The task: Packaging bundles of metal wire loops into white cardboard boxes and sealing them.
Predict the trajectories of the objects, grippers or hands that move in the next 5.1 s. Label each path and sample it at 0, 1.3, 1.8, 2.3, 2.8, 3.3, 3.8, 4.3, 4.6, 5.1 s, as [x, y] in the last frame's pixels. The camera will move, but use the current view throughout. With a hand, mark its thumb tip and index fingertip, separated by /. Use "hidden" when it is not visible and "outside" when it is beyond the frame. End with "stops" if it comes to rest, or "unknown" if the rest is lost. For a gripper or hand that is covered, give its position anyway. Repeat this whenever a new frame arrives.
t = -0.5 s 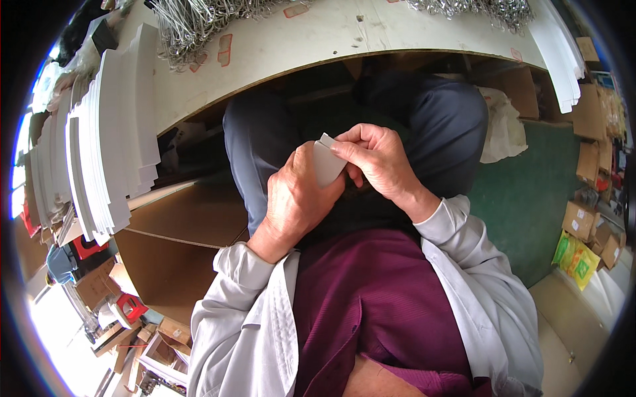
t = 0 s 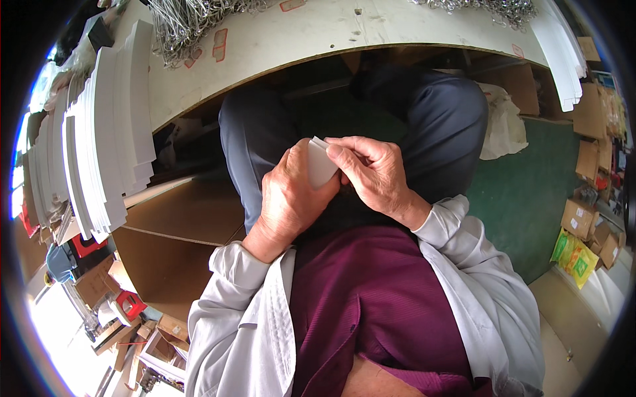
long white cardboard box: [320, 164] [214, 132] [162, 129] [152, 89] [167, 88] [141, 72] stops
bunch of black-bristled wire brushes: hidden hidden hidden hidden outside outside outside [264, 1] outside outside
left hand: [335, 172]/[310, 138] [239, 141]/[205, 119] [142, 82]/[152, 93] [142, 37]/[112, 57] [160, 26]/[139, 38] [162, 19]/[147, 28] outside outside outside outside
right hand: [328, 149]/[327, 146] [308, 87]/[307, 79] [233, 20]/[230, 7] [223, 12]/[223, 10] [219, 1]/outside [243, 2]/[254, 3] [238, 12]/[252, 17] [370, 26]/[373, 37] outside/[437, 2] unknown

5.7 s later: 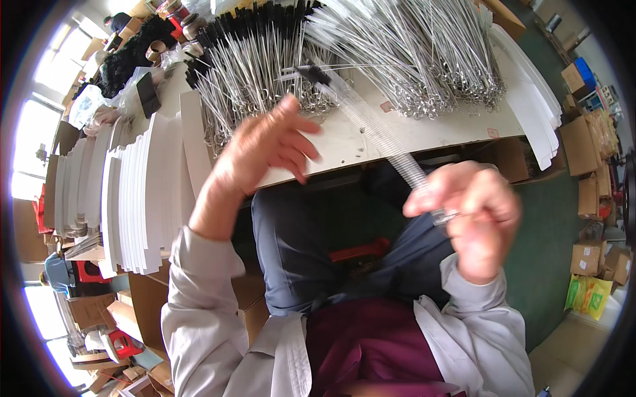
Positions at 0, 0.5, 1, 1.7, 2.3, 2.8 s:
bunch of black-bristled wire brushes: [370, 127] [326, 127] [435, 56] [380, 41] hidden hidden
bunch of white-bristled wire brushes: [336, 67] [336, 67] [336, 67] [336, 67] [366, 59] [443, 6]
left hand: [291, 95]/[307, 129] [354, 144]/[357, 165] [376, 100]/[371, 103] [411, 75]/[399, 73] [416, 72]/[403, 89] [410, 72]/[401, 83]
right hand: [458, 220]/[469, 224] [387, 221]/[390, 210] [437, 119]/[440, 124] [433, 74]/[431, 71] [440, 42]/[443, 52] outside

